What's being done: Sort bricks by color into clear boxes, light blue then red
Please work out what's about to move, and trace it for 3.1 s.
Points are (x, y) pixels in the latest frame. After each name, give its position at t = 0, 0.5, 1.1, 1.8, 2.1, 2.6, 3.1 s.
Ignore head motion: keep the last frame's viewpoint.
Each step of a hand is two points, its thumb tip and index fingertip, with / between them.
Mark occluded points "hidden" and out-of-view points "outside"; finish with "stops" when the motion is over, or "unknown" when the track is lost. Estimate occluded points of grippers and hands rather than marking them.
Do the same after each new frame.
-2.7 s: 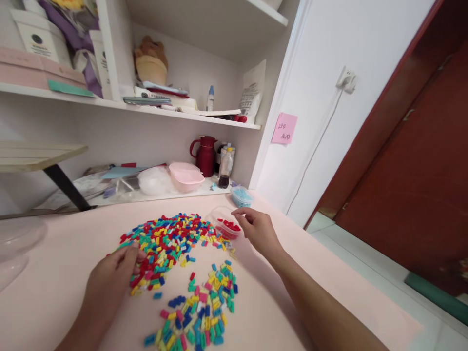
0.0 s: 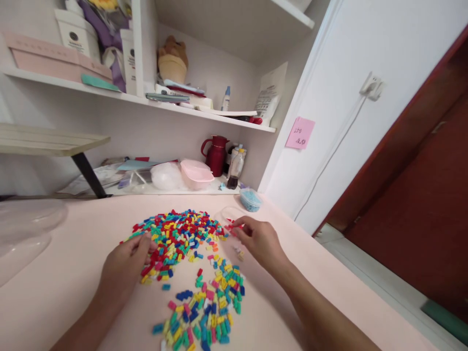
small red brick: (230, 227) (245, 218) hidden hidden hidden hidden hidden
right hand: (237, 230)/(234, 231) (250, 217)/(247, 216) (225, 238)/(219, 240) (205, 273)/(197, 274) (207, 265)/(201, 268) (246, 217)/(243, 210) (188, 292)/(181, 250)

